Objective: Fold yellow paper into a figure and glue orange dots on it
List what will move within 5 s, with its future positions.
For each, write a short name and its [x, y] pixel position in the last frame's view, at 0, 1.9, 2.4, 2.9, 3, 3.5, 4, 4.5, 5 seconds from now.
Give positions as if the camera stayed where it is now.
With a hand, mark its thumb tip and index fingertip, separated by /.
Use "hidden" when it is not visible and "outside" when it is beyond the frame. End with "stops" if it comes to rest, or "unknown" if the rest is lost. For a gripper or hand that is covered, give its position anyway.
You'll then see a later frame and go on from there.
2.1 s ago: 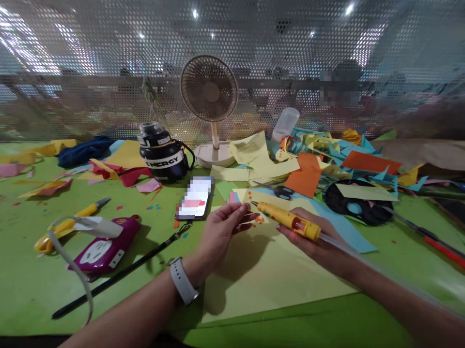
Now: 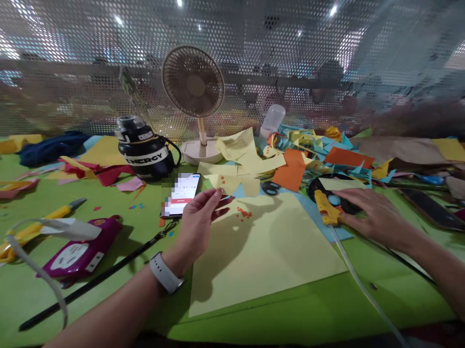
folded yellow paper figure: [225, 184] [238, 197] [235, 197] [235, 197] [235, 197] [235, 197] [243, 199] [247, 202] [246, 201]
left hand: [224, 191]/[222, 193] [237, 203]/[238, 207] [238, 204]/[240, 205] [239, 205]/[240, 206] [239, 205]/[239, 206] [240, 205]/[239, 207] [242, 206]/[239, 207] [250, 214]/[241, 212] [249, 212]/[241, 214]
right hand: [336, 213]/[325, 195] [267, 195]/[244, 188] [254, 218]/[238, 195] [248, 226]/[237, 196] unknown

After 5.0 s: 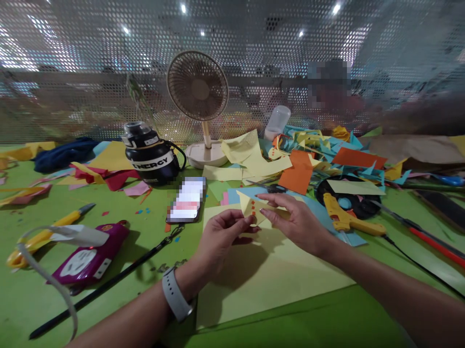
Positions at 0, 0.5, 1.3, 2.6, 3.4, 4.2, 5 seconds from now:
yellow hot glue gun: [344, 217] [344, 217] [344, 217] [344, 217] [350, 211] [306, 217] [304, 218]
folded yellow paper figure: [253, 207] [251, 208] [253, 210] [243, 215] [243, 213] [238, 210] [238, 211]
small orange paper dot: [253, 213] [252, 211] [240, 208] [231, 214] stops
left hand: [256, 218]/[248, 219] [257, 218]/[249, 217] [248, 213]/[242, 224] [254, 219]/[253, 219] [255, 218]/[252, 220] [256, 221]/[253, 221] [257, 223]/[253, 222]
right hand: [263, 211]/[256, 196] [263, 212]/[255, 197] [283, 192]/[293, 204] [291, 197]/[289, 205] [362, 223]/[347, 202] [290, 232]/[283, 223] [287, 232]/[279, 225]

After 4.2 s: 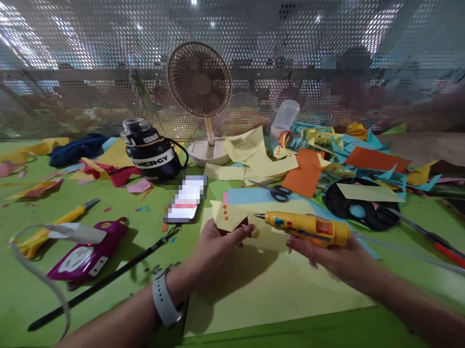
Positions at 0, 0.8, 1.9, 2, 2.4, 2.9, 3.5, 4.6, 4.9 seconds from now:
yellow hot glue gun: [308, 228] [307, 230] [307, 230] [307, 229] [305, 231] [303, 234] [299, 244] [357, 228] [357, 228]
folded yellow paper figure: [235, 216] [234, 217] [233, 217] [234, 217] [234, 218] [235, 218] [235, 217] [218, 204] [216, 202]
small orange paper dot: [226, 218] [227, 221] [227, 220] [228, 220] [227, 221] [228, 222] [225, 220] [204, 205] [202, 204]
left hand: [253, 229]/[251, 228] [253, 231]/[250, 229] [254, 231]/[250, 230] [253, 231]/[249, 231] [253, 231]/[250, 229] [255, 233]/[251, 230] [252, 229]/[250, 226] [232, 206]/[229, 202] [230, 206]/[228, 203]
right hand: [289, 244]/[283, 233] [285, 244]/[279, 234] [286, 243]/[284, 231] [288, 243]/[285, 229] [289, 247]/[287, 239] [286, 246]/[297, 249] [288, 254]/[308, 257] [269, 264]/[262, 220] [241, 264]/[241, 222]

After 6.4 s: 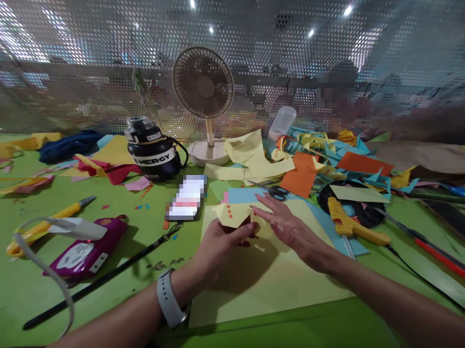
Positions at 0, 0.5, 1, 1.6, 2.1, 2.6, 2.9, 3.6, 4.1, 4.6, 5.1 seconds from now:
yellow hot glue gun: [348, 222] [348, 222] [348, 222] [348, 222] [348, 222] [348, 222] [348, 222] [349, 219] [332, 199] [302, 219] [297, 224]
folded yellow paper figure: [238, 215] [240, 215] [242, 216] [242, 218] [245, 222] [246, 220] [241, 215] [235, 212] [231, 212] stops
small orange paper dot: [230, 216] [232, 216] [234, 218] [235, 220] [240, 225] [235, 220] [230, 215] [222, 212] [219, 213] [224, 209] [223, 210]
small orange paper dot: hidden [259, 218] [260, 219] [261, 221] [261, 221] [261, 222] [253, 211] [246, 208] [243, 209] [246, 205] [246, 206]
left hand: [258, 225]/[255, 220] [259, 229]/[258, 225] [261, 232]/[260, 227] [262, 233]/[261, 230] [266, 240]/[265, 239] [262, 236]/[258, 232] [257, 226]/[253, 224] [252, 223]/[245, 222] [251, 218]/[245, 219] [254, 219]/[250, 218] [256, 221]/[250, 218]
right hand: [270, 229]/[252, 210] [265, 224]/[256, 209] [266, 223]/[254, 215] [266, 224]/[255, 218] [263, 222]/[258, 229] [295, 190]/[278, 203] [346, 175]/[341, 177] [360, 230]/[346, 211] [315, 212]/[304, 217] [285, 234]/[279, 222] [282, 240]/[278, 228]

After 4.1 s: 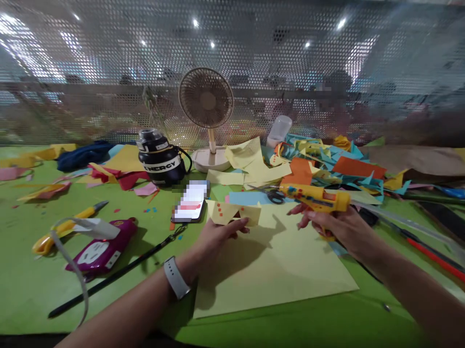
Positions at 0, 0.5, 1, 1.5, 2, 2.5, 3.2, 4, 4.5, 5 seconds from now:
yellow hot glue gun: [318, 198] [295, 217] [291, 223] [289, 223] [289, 223] [288, 224] [287, 224] [286, 225] [285, 225] [319, 208]
folded yellow paper figure: [232, 213] [231, 210] [231, 211] [230, 211] [230, 211] [231, 211] [230, 209] [231, 210] [231, 210] [227, 205]
small orange paper dot: [221, 214] [225, 210] [224, 211] [223, 212] [225, 213] [225, 213] [225, 210] [225, 211] [226, 211] [217, 204]
small orange paper dot: [242, 210] [244, 207] [245, 207] [245, 208] [245, 208] [245, 209] [246, 208] [246, 208] [246, 208] [236, 202]
right hand: [305, 210]/[297, 215] [280, 232]/[275, 221] [278, 238]/[274, 227] [280, 239]/[275, 225] [277, 237]/[273, 227] [275, 235]/[274, 227] [274, 237]/[280, 235] [274, 237]/[288, 241] [274, 236]/[291, 242] [302, 216]/[309, 216]

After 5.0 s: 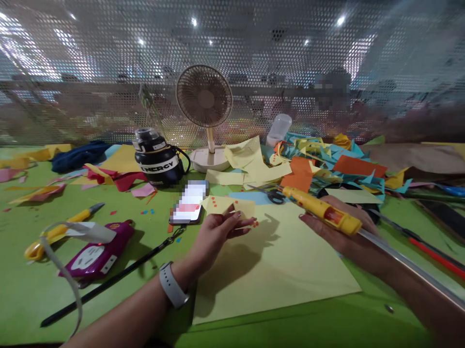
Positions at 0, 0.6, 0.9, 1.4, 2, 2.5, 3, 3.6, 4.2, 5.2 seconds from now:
yellow hot glue gun: [323, 210] [338, 226] stops
folded yellow paper figure: [227, 206] [221, 200] [225, 202] [227, 203] [220, 202] [223, 203] [234, 210] [235, 212] stops
small orange paper dot: [216, 206] [207, 199] [211, 201] [213, 203] [207, 201] [211, 202] [221, 209] [227, 211] stops
small orange paper dot: [236, 203] [227, 195] [231, 197] [235, 198] [228, 198] [230, 199] [241, 207] hidden hidden [249, 213]
left hand: [246, 213]/[248, 222] [236, 206]/[235, 211] [241, 209]/[240, 218] [243, 211]/[242, 229] [235, 207]/[234, 224] [238, 210]/[238, 226] [249, 217]/[245, 232] [255, 223]/[257, 240] [258, 226]/[262, 231] [256, 222]/[257, 225]
right hand: [304, 217]/[312, 217] [348, 233]/[336, 213] [323, 228]/[310, 218] [241, 225]/[249, 231] [260, 243]/[254, 215] [261, 233]/[253, 217] [278, 204]/[258, 201] [257, 242]/[246, 213] [255, 245]/[246, 213] [263, 226]/[256, 215]

